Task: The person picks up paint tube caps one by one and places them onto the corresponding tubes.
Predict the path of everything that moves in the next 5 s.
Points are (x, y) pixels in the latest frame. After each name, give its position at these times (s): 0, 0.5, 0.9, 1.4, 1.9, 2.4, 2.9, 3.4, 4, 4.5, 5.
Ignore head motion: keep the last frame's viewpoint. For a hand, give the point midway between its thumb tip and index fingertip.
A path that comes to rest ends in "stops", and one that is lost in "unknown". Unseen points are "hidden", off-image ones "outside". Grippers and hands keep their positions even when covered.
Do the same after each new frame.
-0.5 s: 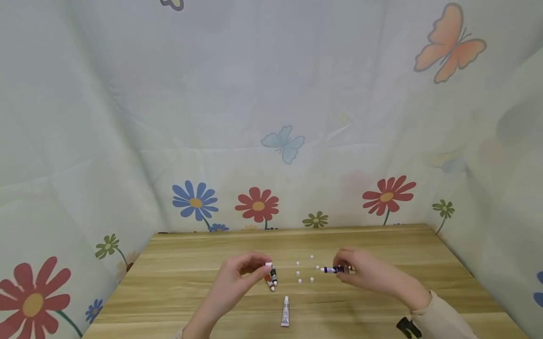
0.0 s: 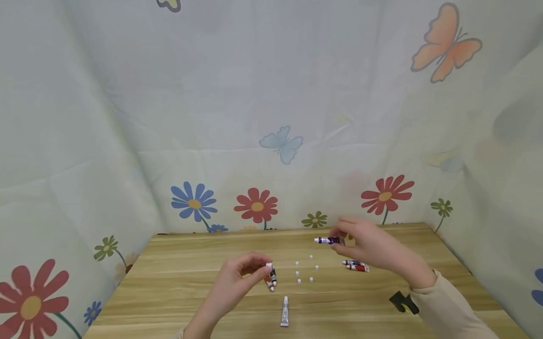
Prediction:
purple paint tube: (329, 240) (318, 250) (315, 252) (315, 256) (313, 260) (313, 261) (312, 263) (310, 259) (308, 262) (307, 261) (305, 272)
small white cap: (269, 266) (288, 254) (298, 253) (298, 257) (298, 260) (295, 261) (296, 263) (292, 259) (292, 262) (291, 261) (292, 266)
left hand: (268, 262) (284, 253) (293, 251) (295, 255) (294, 258) (290, 257) (293, 261) (289, 257) (289, 260) stops
right hand: (324, 244) (314, 251) (309, 255) (308, 259) (308, 262) (307, 263) (308, 265) (303, 261) (309, 264) (306, 262) (304, 272)

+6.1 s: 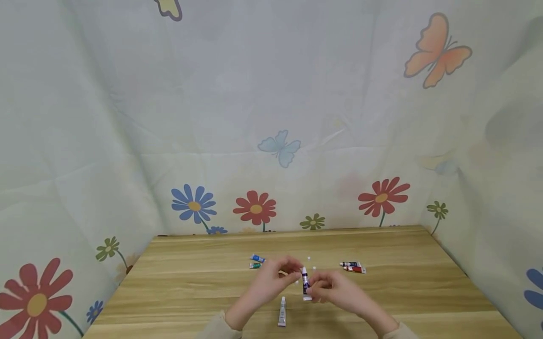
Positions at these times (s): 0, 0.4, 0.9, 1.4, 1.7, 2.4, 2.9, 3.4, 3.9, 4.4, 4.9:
purple paint tube: (306, 285) (300, 301) (296, 313) (294, 312) stops
small white cap: (304, 269) (300, 285) (297, 297) (295, 297) stops
left hand: (296, 269) (294, 282) (290, 291) (288, 292) (287, 293) (285, 291) (272, 284) (275, 279) (287, 279) (293, 280) (293, 282)
right hand: (302, 287) (297, 301) (293, 313) (292, 312) (292, 312) (293, 310) (312, 304) (336, 295) (346, 286) (352, 266) (346, 268)

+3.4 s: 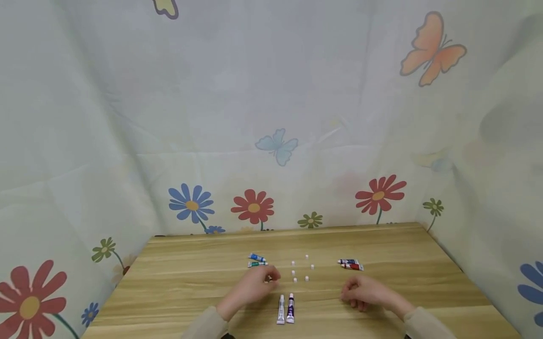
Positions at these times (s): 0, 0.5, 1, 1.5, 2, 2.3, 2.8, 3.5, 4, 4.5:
red paint tube: (352, 266) (352, 266) (352, 266) (350, 268) (350, 267) (351, 265) (347, 260) (344, 247) (323, 251) (315, 260)
small white cap: (295, 280) (295, 280) (295, 280) (295, 282) (295, 282) (294, 277) (289, 262) (272, 248) (276, 247) (284, 254)
left hand: (274, 277) (285, 277) (292, 278) (291, 281) (292, 280) (290, 274) (285, 260) (270, 249) (272, 248) (279, 254)
right hand: (335, 292) (344, 283) (350, 264) (344, 265) (343, 267) (342, 266) (342, 262) (338, 251) (320, 256) (310, 264)

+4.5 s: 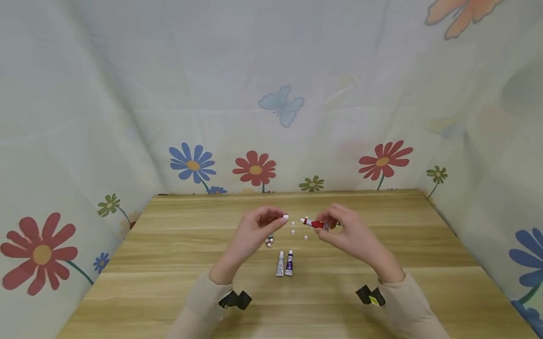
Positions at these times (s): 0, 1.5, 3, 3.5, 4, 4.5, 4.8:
red paint tube: (316, 224) (308, 231) (305, 228) (305, 226) stops
right hand: (310, 228) (303, 233) (300, 228) (296, 225) (299, 226) (303, 228) (302, 223)

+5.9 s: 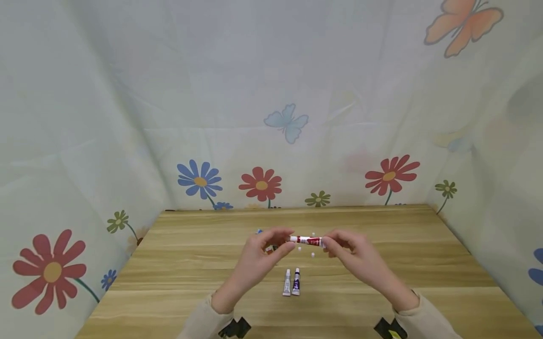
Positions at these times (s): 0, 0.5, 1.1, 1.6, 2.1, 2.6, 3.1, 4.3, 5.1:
red paint tube: (311, 241) (309, 243) (310, 242) (310, 251) (312, 255) (304, 255) (307, 273) (305, 281) (303, 283)
small white cap: (294, 239) (293, 242) (294, 239) (297, 242) (299, 243) (299, 239) (311, 258) (305, 268) (301, 270)
left hand: (289, 238) (288, 241) (290, 240) (292, 241) (293, 242) (293, 237) (304, 253) (298, 263) (295, 264)
right hand: (315, 242) (314, 243) (315, 245) (314, 254) (313, 258) (305, 264) (303, 284) stops

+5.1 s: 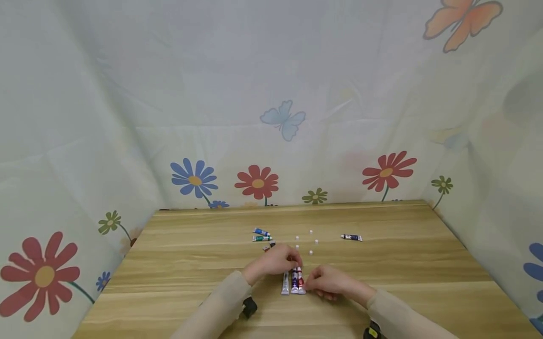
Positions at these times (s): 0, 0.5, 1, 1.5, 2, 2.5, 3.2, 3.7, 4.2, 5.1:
left hand: (293, 263) (291, 262) (281, 242) (279, 242) (279, 244) (281, 244) (284, 244) (291, 248) (295, 247) (289, 246)
right hand: (302, 287) (301, 284) (327, 255) (342, 239) (348, 236) (344, 239) (345, 242) stops

